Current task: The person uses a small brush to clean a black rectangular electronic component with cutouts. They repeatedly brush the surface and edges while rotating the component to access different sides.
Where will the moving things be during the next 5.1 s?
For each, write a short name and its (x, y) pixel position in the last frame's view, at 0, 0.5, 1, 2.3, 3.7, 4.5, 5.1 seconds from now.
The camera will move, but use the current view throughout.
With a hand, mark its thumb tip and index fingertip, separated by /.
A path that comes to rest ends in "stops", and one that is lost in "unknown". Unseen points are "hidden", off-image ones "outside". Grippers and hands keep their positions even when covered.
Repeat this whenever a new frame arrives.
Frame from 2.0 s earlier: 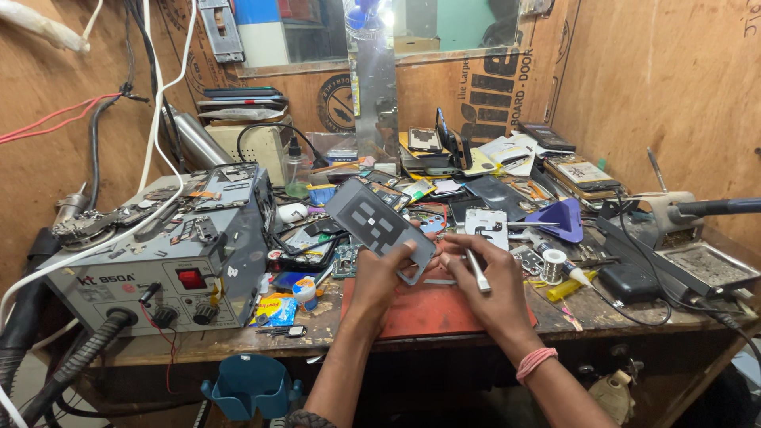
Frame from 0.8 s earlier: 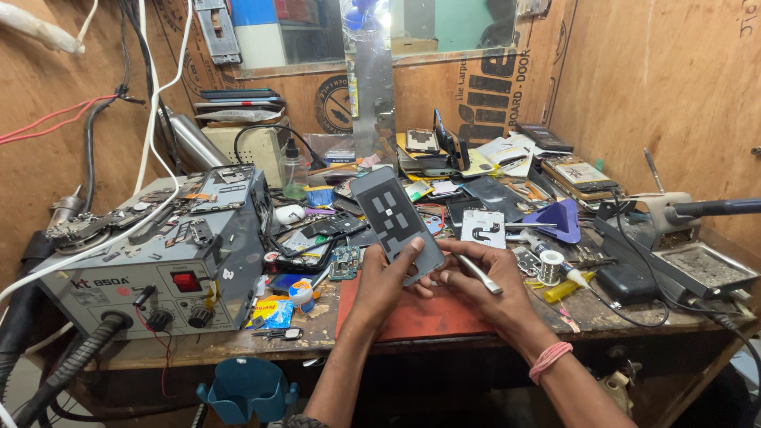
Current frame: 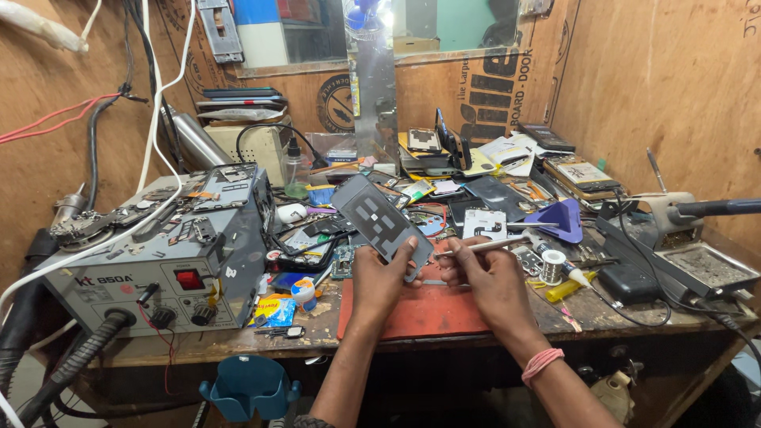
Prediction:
grey phone back cover with black patch and cutouts: (383, 227) (390, 224) (390, 226) (395, 228) (399, 229) (396, 226) (393, 226)
small thin silver-handled brush: (480, 247) (465, 254) (460, 260) (466, 267) (459, 262) (464, 260) (450, 267)
right hand: (454, 243)/(443, 253) (444, 254)/(440, 251) (435, 264)/(430, 263) (436, 272)/(436, 261) (431, 274)/(432, 266) (434, 273)/(433, 264) (421, 283)/(421, 271)

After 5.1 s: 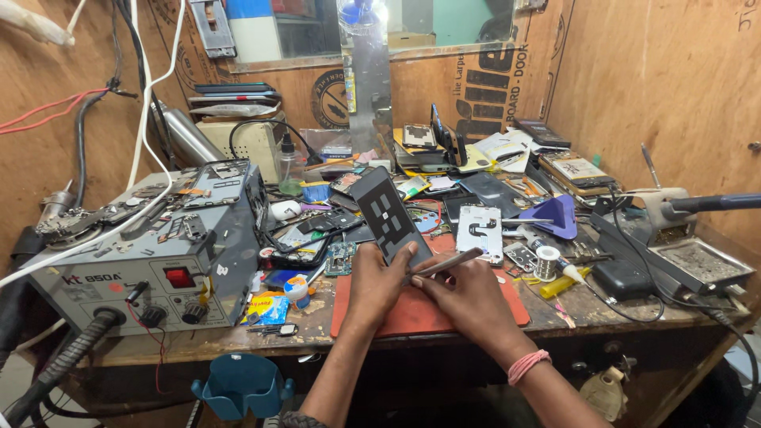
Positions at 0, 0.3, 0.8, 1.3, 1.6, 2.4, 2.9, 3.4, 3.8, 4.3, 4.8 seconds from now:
small thin silver-handled brush: (446, 263) (464, 249) (452, 261) (449, 262) (462, 254) (439, 278) (462, 256) (467, 256) (458, 259) (458, 262) (465, 255)
left hand: (413, 246)/(410, 262) (415, 240)/(418, 251) (415, 245)/(410, 261) (413, 244)/(410, 263) (414, 242)/(414, 256) (410, 242)/(415, 255) (404, 243)/(409, 246) (408, 238)/(417, 244) (412, 242)/(420, 246) (413, 244)/(415, 243) (410, 239)/(421, 246)
right hand: (416, 279)/(417, 267) (437, 257)/(441, 249) (423, 277)/(423, 266) (419, 282)/(419, 271) (433, 263)/(433, 254) (406, 292)/(402, 276) (435, 263)/(437, 254) (437, 260)/(439, 250) (426, 269)/(426, 257) (426, 273)/(428, 260) (434, 263)/(435, 254)

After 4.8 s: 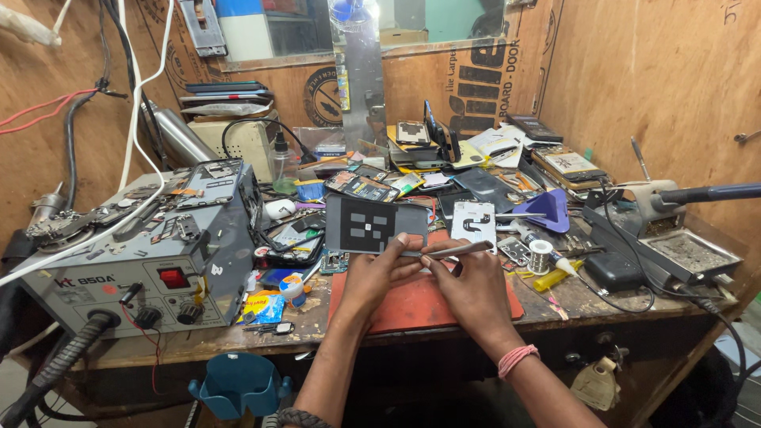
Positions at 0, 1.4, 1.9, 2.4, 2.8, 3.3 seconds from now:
grey phone back cover with black patch and cutouts: (376, 228) (386, 231) (392, 233) (388, 231) (378, 229) (356, 227)
small thin silver-handled brush: (457, 251) (469, 249) (473, 248) (475, 245) (467, 237) (456, 219)
left hand: (401, 236)/(413, 243) (412, 244)/(413, 235) (414, 248)/(417, 239) (409, 248)/(411, 237) (399, 240)/(406, 240) (381, 234)/(394, 234)
right hand: (426, 260)/(427, 251) (435, 253)/(438, 246) (439, 247)/(439, 237) (442, 247)/(444, 235) (434, 255)/(438, 252) (455, 230)/(438, 236)

